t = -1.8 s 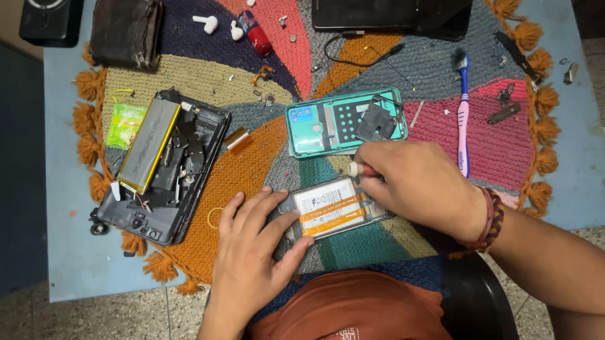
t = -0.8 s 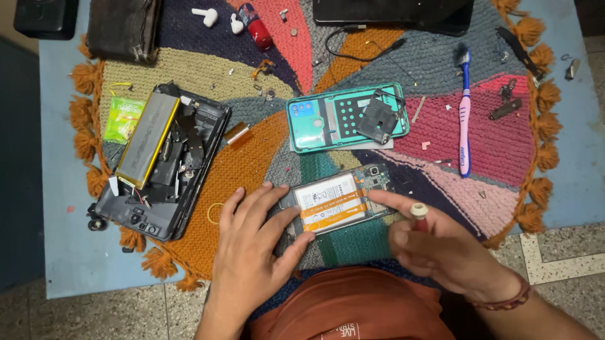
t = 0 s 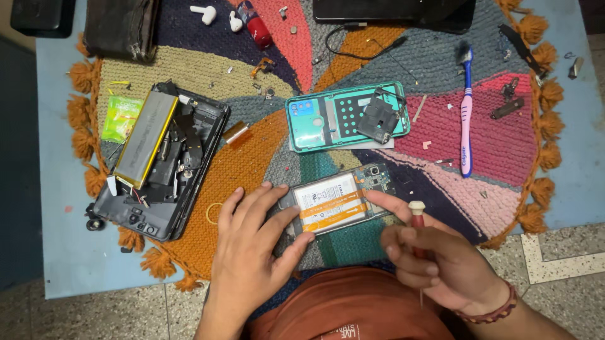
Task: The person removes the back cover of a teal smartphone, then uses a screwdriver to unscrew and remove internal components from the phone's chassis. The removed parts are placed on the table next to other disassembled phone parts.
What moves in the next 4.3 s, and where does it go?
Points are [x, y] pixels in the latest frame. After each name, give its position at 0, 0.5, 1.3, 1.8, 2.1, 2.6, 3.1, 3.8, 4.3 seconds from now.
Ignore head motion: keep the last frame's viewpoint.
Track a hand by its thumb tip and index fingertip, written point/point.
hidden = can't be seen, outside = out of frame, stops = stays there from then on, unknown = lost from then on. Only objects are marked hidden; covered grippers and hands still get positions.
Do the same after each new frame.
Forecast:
red screwdriver with white cap: [419, 236] [420, 238] [412, 249] [418, 249] [414, 246] [442, 230] [413, 223] [398, 223] [395, 211]
right hand: [405, 231]/[372, 201] [402, 254]/[378, 210] [392, 260]/[374, 212] [407, 242]/[380, 209] [397, 251]/[380, 208] [421, 237]/[403, 218] [385, 225]/[392, 216] [385, 226]/[388, 215] [383, 221]/[387, 209]

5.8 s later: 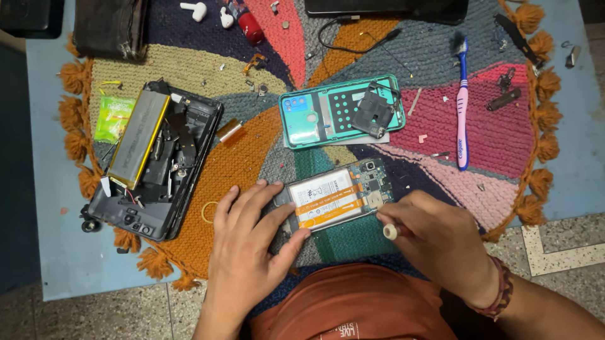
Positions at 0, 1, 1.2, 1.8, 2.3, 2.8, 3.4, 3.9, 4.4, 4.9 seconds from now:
red screwdriver with white cap: [398, 230] [398, 215] [397, 215] [402, 218] [397, 218] [393, 217] [396, 219] [389, 222] [388, 216] [388, 216]

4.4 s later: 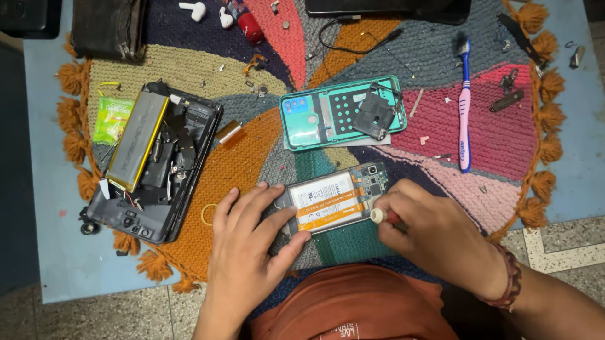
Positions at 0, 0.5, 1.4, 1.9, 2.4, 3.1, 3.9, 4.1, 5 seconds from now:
red screwdriver with white cap: [388, 217] [387, 217] [391, 219] [394, 248] [433, 218] [426, 203] [416, 192] [414, 192] [470, 182]
right hand: [381, 224]/[383, 212] [379, 226]/[380, 212] [384, 225]/[378, 209] [375, 251]/[374, 242] [405, 238]/[393, 193] [396, 216]/[399, 184] [388, 203]/[394, 184] [389, 203]/[396, 184] [462, 175]/[459, 174]

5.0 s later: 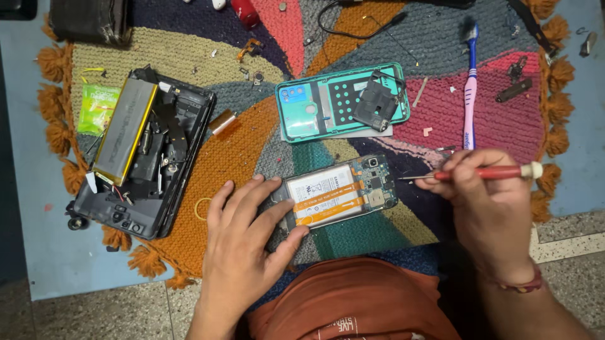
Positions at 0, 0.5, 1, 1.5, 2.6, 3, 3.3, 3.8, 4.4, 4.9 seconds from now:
red screwdriver with white cap: [477, 174] [473, 183] [472, 183] [465, 206] [452, 231] [450, 233] [444, 239] [453, 240] [452, 237] [445, 244]
right hand: [470, 166]/[466, 165] [450, 176]/[458, 172] [449, 178]/[458, 175] [435, 195]/[449, 192] [418, 211]/[437, 210] [415, 213]/[437, 215] [405, 212]/[427, 224] [410, 213]/[438, 222] [410, 211]/[434, 219] [402, 214]/[412, 218]

